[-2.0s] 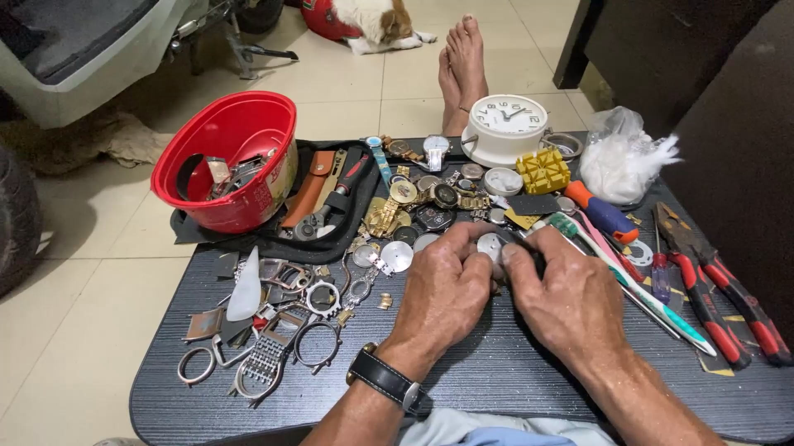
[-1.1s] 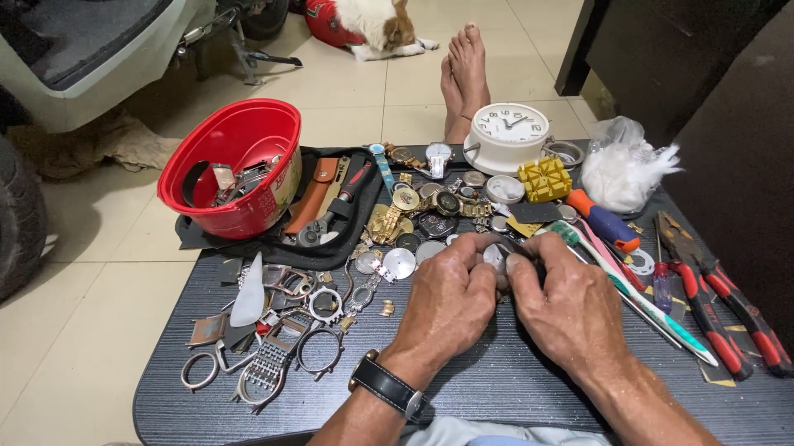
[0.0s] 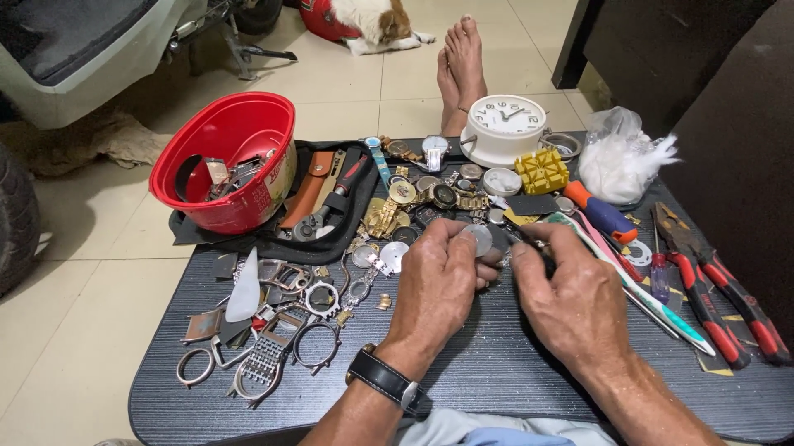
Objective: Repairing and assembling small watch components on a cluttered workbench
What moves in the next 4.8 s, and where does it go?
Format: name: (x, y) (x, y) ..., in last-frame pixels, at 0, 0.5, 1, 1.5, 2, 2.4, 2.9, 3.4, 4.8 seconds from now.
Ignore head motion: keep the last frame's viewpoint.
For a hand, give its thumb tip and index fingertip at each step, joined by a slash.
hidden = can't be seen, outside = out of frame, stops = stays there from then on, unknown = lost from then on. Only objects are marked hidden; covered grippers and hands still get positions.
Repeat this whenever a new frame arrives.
dark metal tweezers: (524, 237) (505, 252) (509, 248) (510, 247) (518, 242) (514, 245) (508, 251) (510, 252) (501, 252)
left hand: (468, 238)/(481, 237) (467, 250)/(478, 226) (467, 247)/(481, 231) (461, 247)/(481, 225) (482, 243)/(489, 245) (475, 248)/(479, 229) (473, 245)/(472, 208) (474, 243)/(474, 230) (466, 234)/(471, 228)
right hand: (522, 252)/(531, 233) (501, 267)/(505, 243) (506, 263)/(513, 240) (508, 262)/(513, 243) (510, 256)/(509, 237) (507, 256)/(509, 236) (500, 265)/(502, 243) (502, 266)/(505, 243) (495, 266)/(507, 237)

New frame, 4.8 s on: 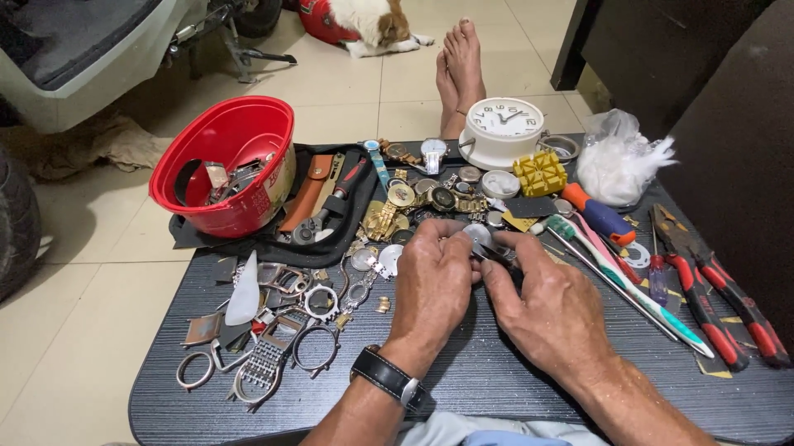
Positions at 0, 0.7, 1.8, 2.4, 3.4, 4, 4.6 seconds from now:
small round silver watch dial: (476, 239) (474, 241) (475, 244) (474, 243) (474, 244) (476, 246) (489, 250)
dark metal tweezers: (499, 255) (504, 255) (507, 255) (504, 261) (506, 258) (512, 249) (527, 239)
left hand: (463, 237)/(469, 232) (470, 245)/(471, 230) (471, 246)/(473, 234) (469, 245)/(469, 232) (469, 247)/(469, 233) (458, 245)/(467, 235) (470, 243)/(481, 243)
right hand: (493, 269)/(504, 240) (500, 265)/(504, 244) (502, 266)/(512, 271) (497, 271)/(505, 271) (499, 268)/(508, 270) (506, 261)/(509, 259) (522, 244)/(516, 260)

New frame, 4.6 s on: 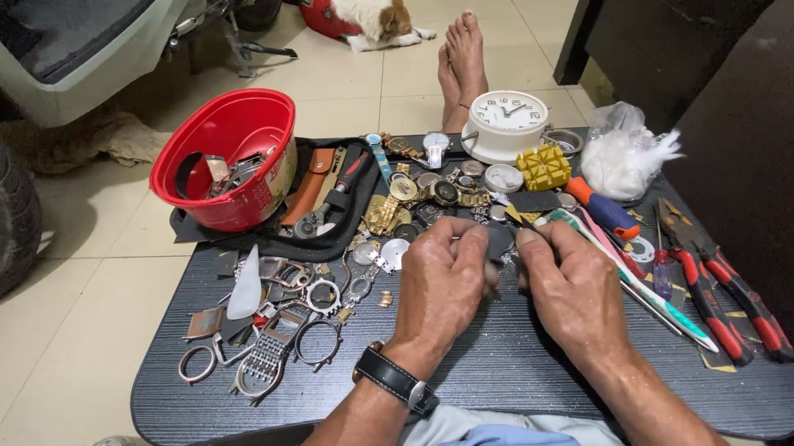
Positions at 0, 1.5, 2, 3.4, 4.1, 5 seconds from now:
small round silver watch dial: (493, 242) (480, 244) stops
dark metal tweezers: (531, 232) (513, 242) (524, 238) (525, 242) (510, 247) (517, 250)
right hand: (526, 237)/(519, 253) (504, 248)/(512, 257) (515, 249)/(514, 250) (506, 251)/(509, 256) (504, 258)/(516, 265) (509, 259)/(517, 263)

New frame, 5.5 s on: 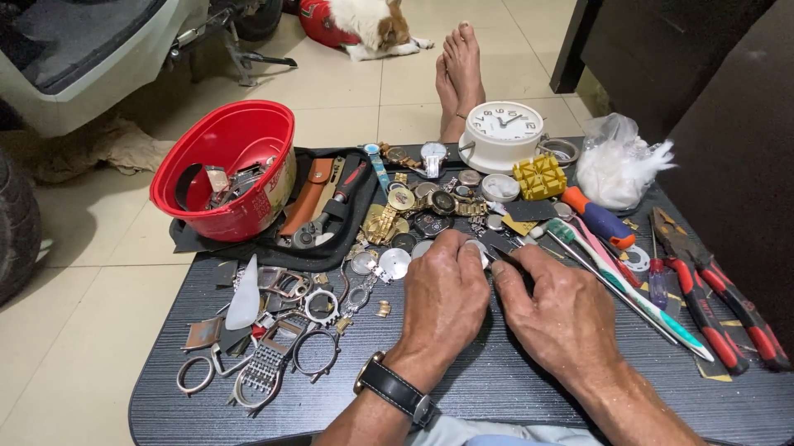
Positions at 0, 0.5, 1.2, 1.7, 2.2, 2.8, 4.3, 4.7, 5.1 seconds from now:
left hand: (469, 250)/(475, 255) (469, 249)/(473, 253) (472, 250)/(477, 252) (473, 248)/(479, 253) (477, 253)/(480, 246) (476, 261)/(485, 251) (471, 264)/(491, 254) stops

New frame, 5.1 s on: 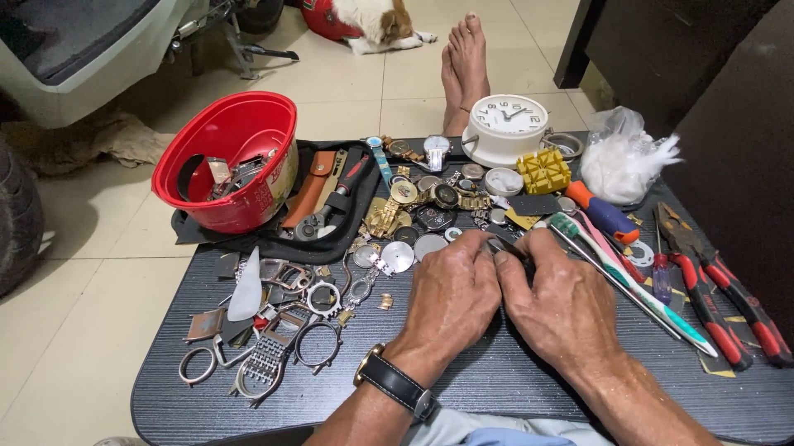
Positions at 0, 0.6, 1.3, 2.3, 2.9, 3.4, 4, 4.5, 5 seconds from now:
small round silver watch dial: (491, 249) (497, 245) (480, 243) (469, 234) (471, 238) (483, 242) stops
dark metal tweezers: (514, 250) (524, 244) (535, 238) hidden (508, 249) stops
small dark sandpaper piece with yellow backing: (526, 222) (526, 222) (526, 222) hidden (537, 179) (493, 251) stops
left hand: (475, 254)/(493, 242) (487, 246)/(490, 258) (474, 240)/(477, 236) (461, 235)/(465, 226) (458, 234)/(470, 232) (465, 242)/(481, 240) (461, 243)/(480, 235) stops
right hand: (508, 260)/(512, 257) (507, 252)/(511, 268) (534, 254)/(537, 236) (487, 237)/(506, 232) (536, 189)/(544, 190) (498, 244)/(511, 235) (497, 241)/(505, 233) stops

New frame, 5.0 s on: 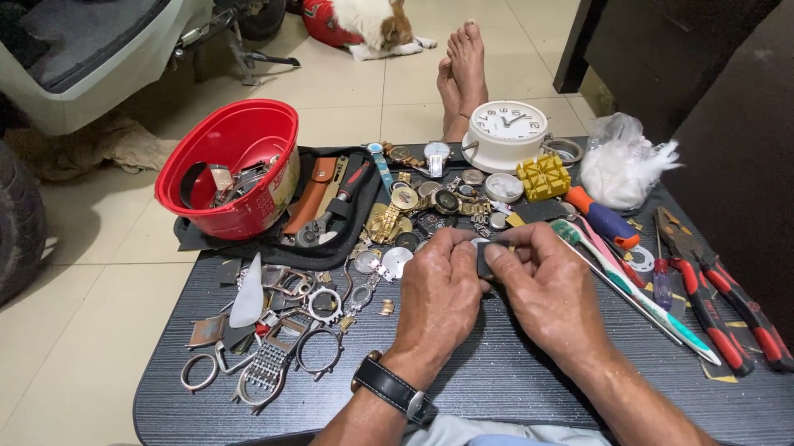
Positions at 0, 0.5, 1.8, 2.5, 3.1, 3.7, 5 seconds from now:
small dark sandpaper piece with yellow backing: (489, 259) (523, 245) (491, 257) (490, 255) (490, 257) (507, 250) (495, 265)
left hand: (457, 247)/(477, 242) (460, 245)/(475, 238) (470, 249)/(475, 247) (468, 245)/(475, 245) (472, 250)/(481, 250) (483, 256)/(478, 239) (461, 256)/(479, 246)
right hand: (494, 252)/(501, 243) (531, 230)/(533, 231) (499, 253)/(503, 248) (497, 252)/(498, 248) (497, 253)/(499, 249) (515, 247)/(516, 236) (503, 256)/(508, 247)

